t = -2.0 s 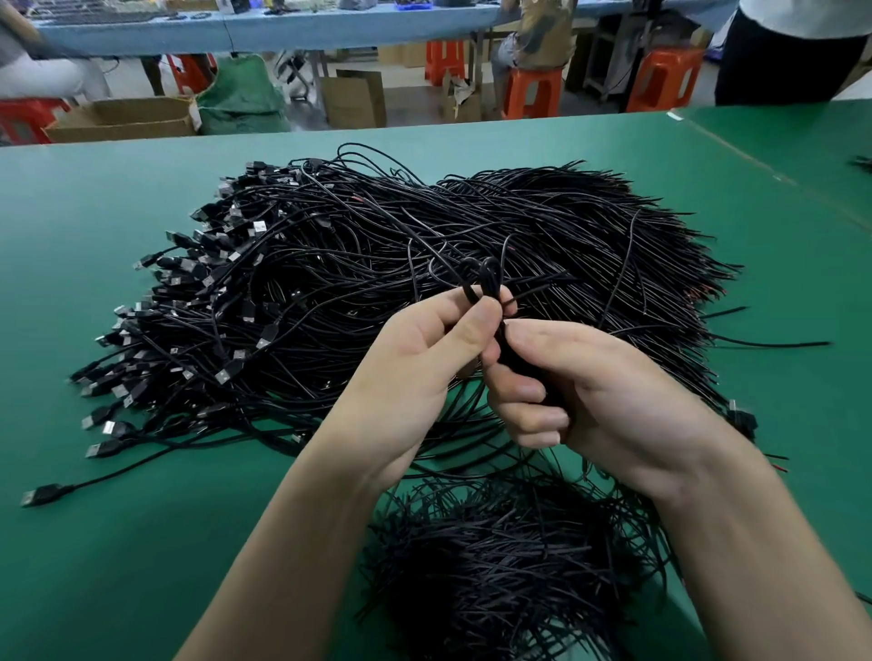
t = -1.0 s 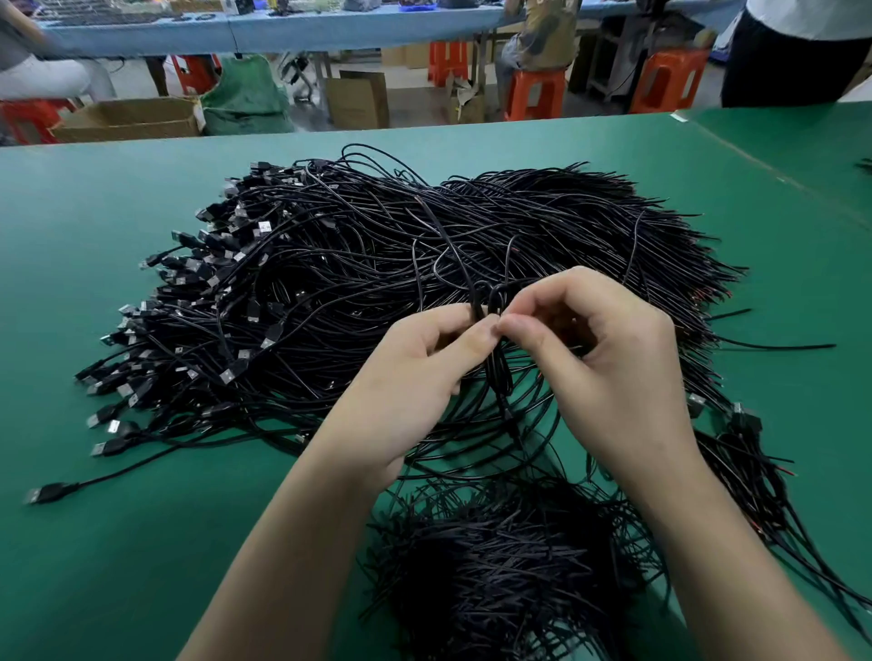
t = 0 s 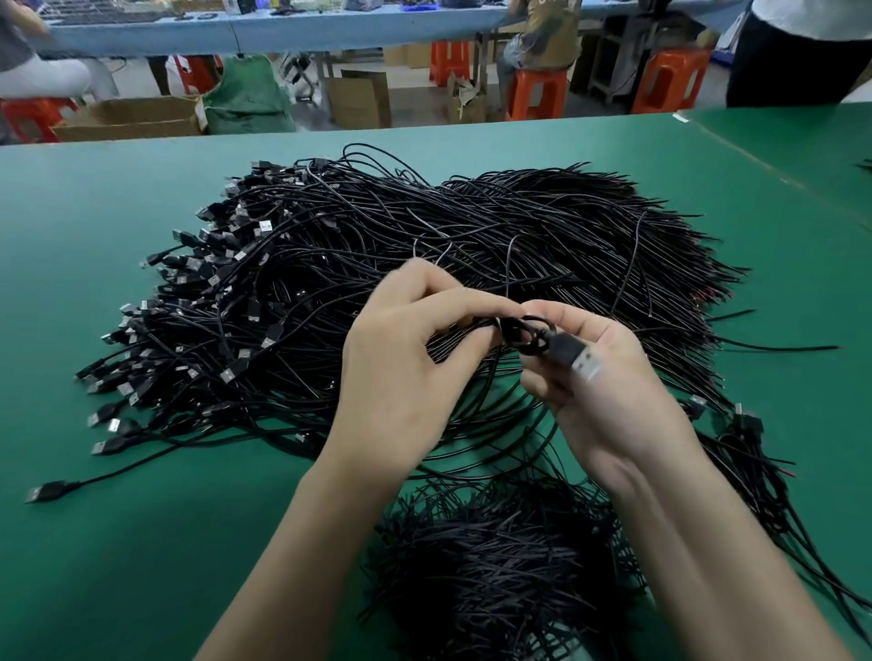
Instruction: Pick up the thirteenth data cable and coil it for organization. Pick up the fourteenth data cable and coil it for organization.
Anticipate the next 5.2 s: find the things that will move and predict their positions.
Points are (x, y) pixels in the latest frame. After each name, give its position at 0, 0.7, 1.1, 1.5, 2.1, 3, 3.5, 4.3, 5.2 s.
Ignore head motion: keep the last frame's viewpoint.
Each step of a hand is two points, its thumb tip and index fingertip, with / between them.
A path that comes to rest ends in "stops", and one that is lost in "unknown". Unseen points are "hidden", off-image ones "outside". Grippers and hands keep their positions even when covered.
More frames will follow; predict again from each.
black USB data cable: (518, 334) (512, 326) (504, 335) (503, 313) (503, 306) (651, 360) (653, 360) (660, 362) (660, 362)
black USB data cable: hidden hidden hidden hidden hidden hidden (399, 252) (491, 303) (648, 327)
black twist tie: (525, 341) (544, 334) (522, 333) (509, 324) (505, 317) hidden hidden hidden hidden
left hand: (489, 332)/(518, 303) (500, 341)/(519, 296) (477, 318)/(521, 316) (495, 351)/(486, 279) (495, 350)/(498, 294) (308, 268)/(320, 244) (313, 219)/(323, 218) (459, 311)/(491, 275) (586, 355)/(579, 417)
right hand: (515, 327)/(511, 324) (508, 327)/(505, 325) (514, 327)/(504, 325) (509, 320)/(508, 334) (507, 315)/(502, 327) (623, 366)/(654, 329) (529, 346)/(537, 319) (495, 294)/(484, 350) (769, 150)/(710, 143)

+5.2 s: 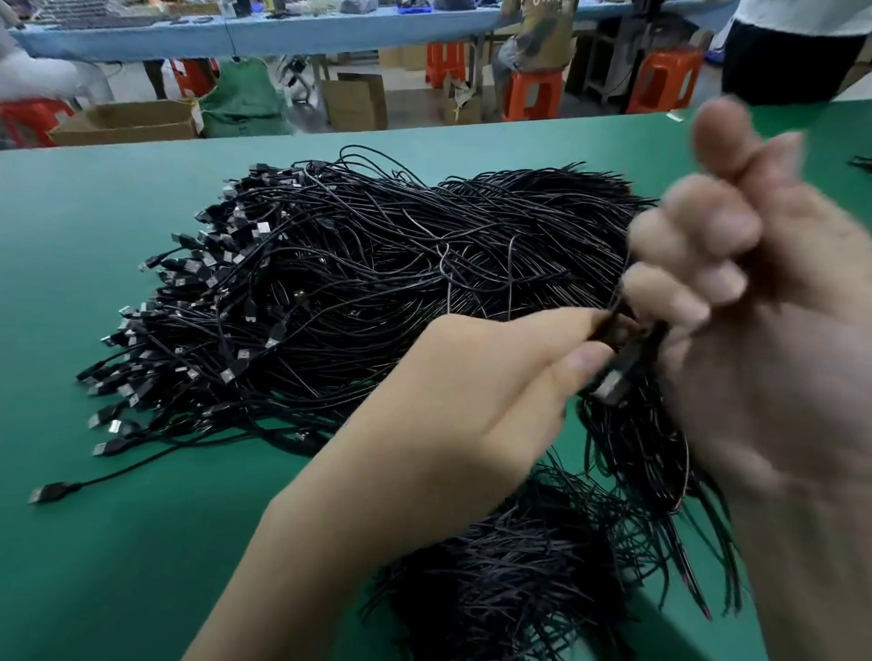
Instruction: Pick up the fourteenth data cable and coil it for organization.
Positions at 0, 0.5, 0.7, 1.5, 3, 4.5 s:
black USB data cable: (634, 320) (512, 349) (536, 337) (491, 373) (466, 381) (474, 314)
left hand: (575, 349)/(569, 408) (478, 338)/(484, 404) (458, 270)/(477, 320) (467, 284)/(454, 343) (473, 310)/(454, 338) (489, 282)/(495, 324)
right hand: (747, 148)/(688, 141) (503, 282)/(466, 401) (530, 261)/(505, 328) (481, 303)/(434, 410) (456, 341)/(434, 383) (477, 326)/(486, 345)

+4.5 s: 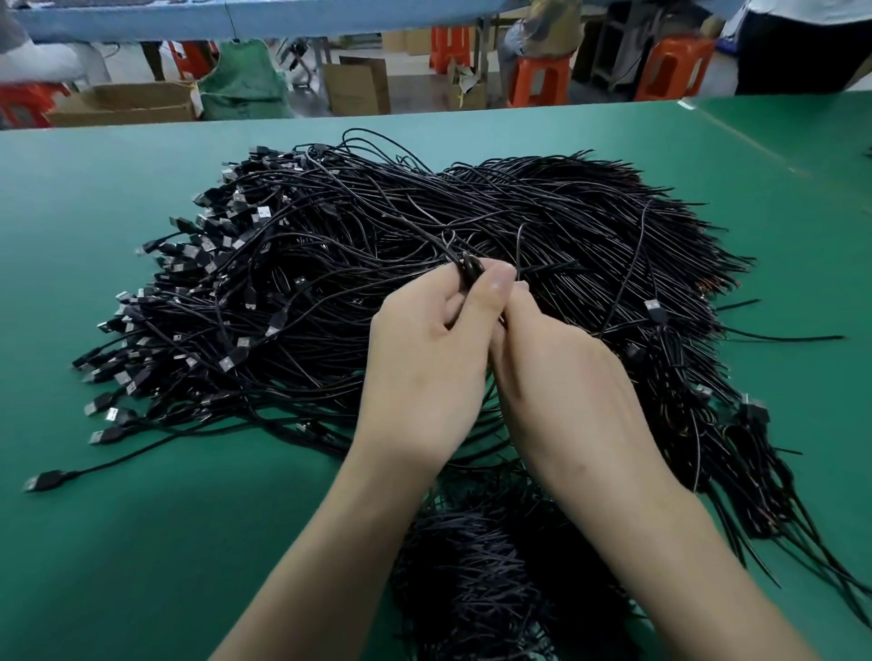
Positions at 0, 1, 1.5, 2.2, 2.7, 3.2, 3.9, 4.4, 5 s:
black USB data cable: (488, 303) (532, 284) (536, 283) (527, 290) (512, 284) (538, 290) (524, 290) (520, 291) (499, 328)
black twist tie: hidden hidden (482, 485) (473, 430) (485, 260) (521, 287) (493, 287) (486, 280) (510, 302)
left hand: (504, 269)/(508, 314) (530, 517)/(491, 512) (510, 468)/(495, 466) (468, 439)/(467, 437) (480, 276)/(478, 272) (494, 289)/(522, 274) (496, 303)/(495, 246) (485, 286)/(503, 270) (506, 308)/(505, 274)
right hand: (491, 315)/(499, 336) (536, 284)/(535, 340) (539, 281)/(538, 339) (530, 285)/(533, 343) (519, 278)/(500, 336) (534, 270)/(511, 317) (521, 277)/(502, 330) (516, 270)/(499, 329) (493, 310)/(485, 370)

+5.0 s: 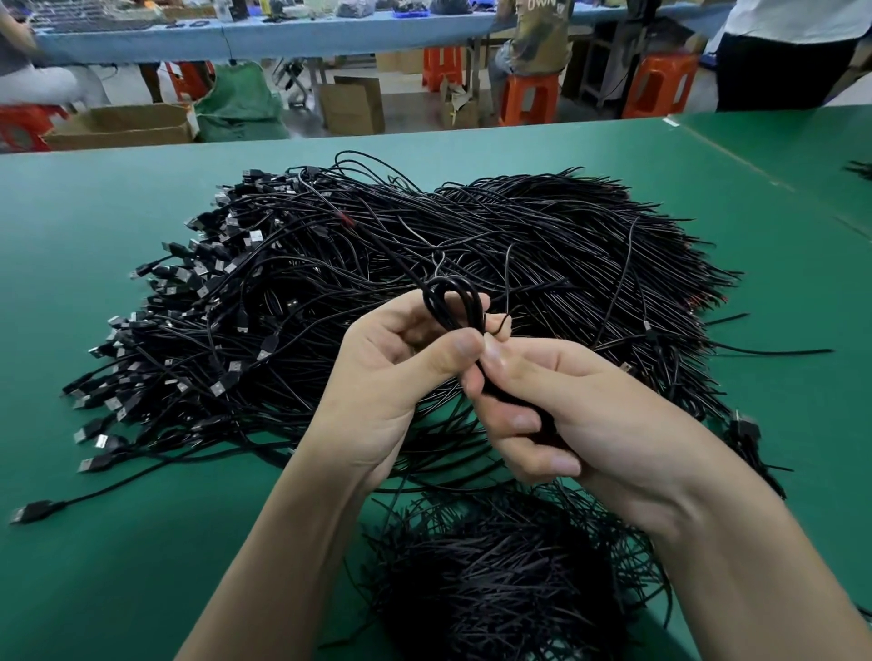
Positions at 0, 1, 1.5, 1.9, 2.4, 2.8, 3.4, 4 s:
black USB data cable: (484, 357) (480, 352) (492, 358) (486, 345) (493, 357) (494, 309) (504, 308) (508, 323)
black twist tie: (493, 331) (497, 332) (506, 330) (506, 325) (506, 333) (518, 306) (518, 311) (519, 317)
left hand: (490, 337)/(489, 304) (494, 344)/(507, 330) (500, 341)/(521, 339) (482, 318)/(506, 319) (493, 325)/(514, 327) (503, 325)/(514, 299) (512, 352)/(508, 281) (521, 355)/(489, 280)
right hand: (477, 339)/(470, 399) (502, 333)/(494, 316) (506, 325)/(517, 344) (504, 324)/(519, 334) (505, 334)/(513, 353) (521, 304)/(528, 357) (527, 298)/(542, 353) (523, 299)/(542, 349)

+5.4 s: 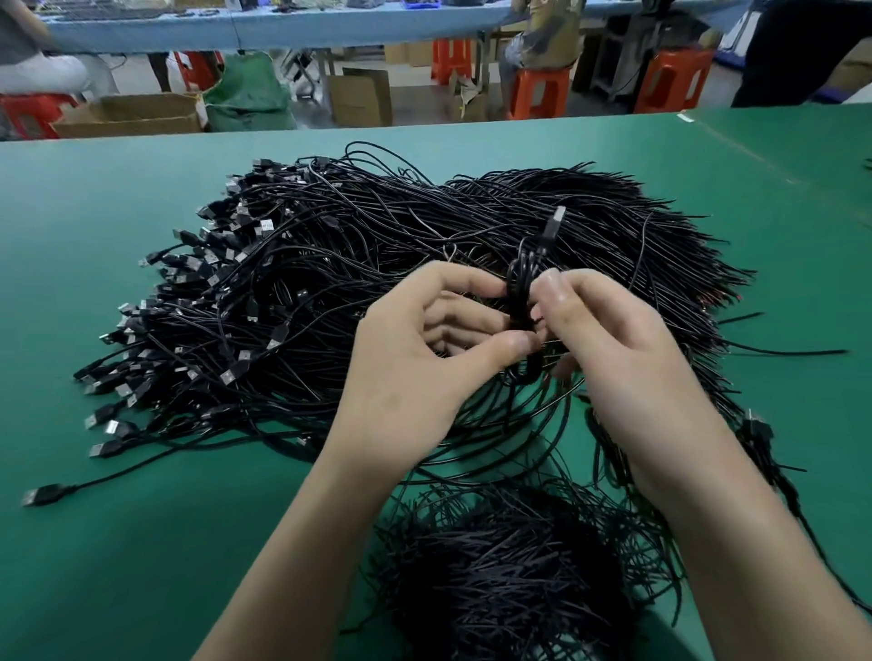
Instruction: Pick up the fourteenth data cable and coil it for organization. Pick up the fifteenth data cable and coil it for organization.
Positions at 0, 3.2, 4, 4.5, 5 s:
black USB data cable: hidden (562, 253) (622, 328) (575, 320) (559, 369)
left hand: (530, 342)/(508, 290) (513, 332)/(555, 354) (535, 333)/(498, 395) (504, 303)/(545, 325) (508, 331)/(516, 357)
right hand: (541, 272)/(522, 313) (690, 201)/(658, 229) (641, 243)/(578, 290) (594, 246)/(567, 312) (548, 307)/(516, 393)

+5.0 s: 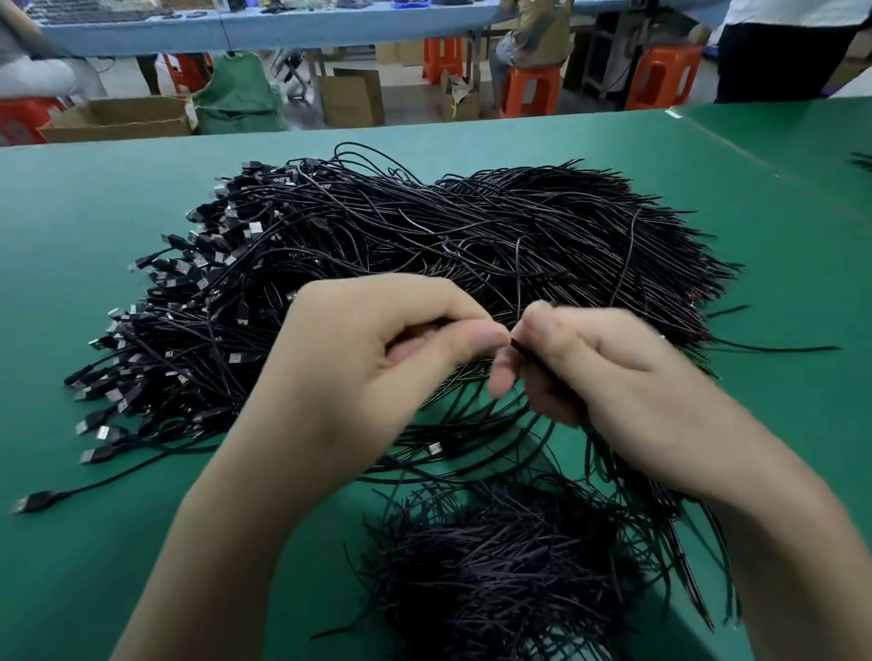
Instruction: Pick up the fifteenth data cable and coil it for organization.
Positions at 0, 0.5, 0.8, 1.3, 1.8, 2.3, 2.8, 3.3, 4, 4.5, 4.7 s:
black USB data cable: (542, 365) (580, 316) (585, 314) (495, 383) (504, 397) (499, 368) (451, 335) (451, 327) (480, 318) (492, 320) (538, 294)
left hand: (491, 328)/(499, 354) (520, 346)/(567, 366) (519, 374)/(527, 394) (480, 309)/(475, 309) (478, 318)/(482, 336) (478, 299)/(486, 313) (447, 272)/(450, 287) (440, 260)/(452, 273) (476, 284)/(485, 313) (490, 303)/(511, 293) (514, 413)/(527, 404)
right hand: (531, 304)/(502, 389) (613, 225)/(547, 229) (583, 261)/(538, 280) (465, 371)/(448, 427) (470, 347)/(444, 395) (482, 326)/(474, 344) (444, 342)/(418, 377) (435, 339)/(432, 395) (481, 325)/(451, 339) (489, 314)/(493, 364) (538, 294)/(534, 346)

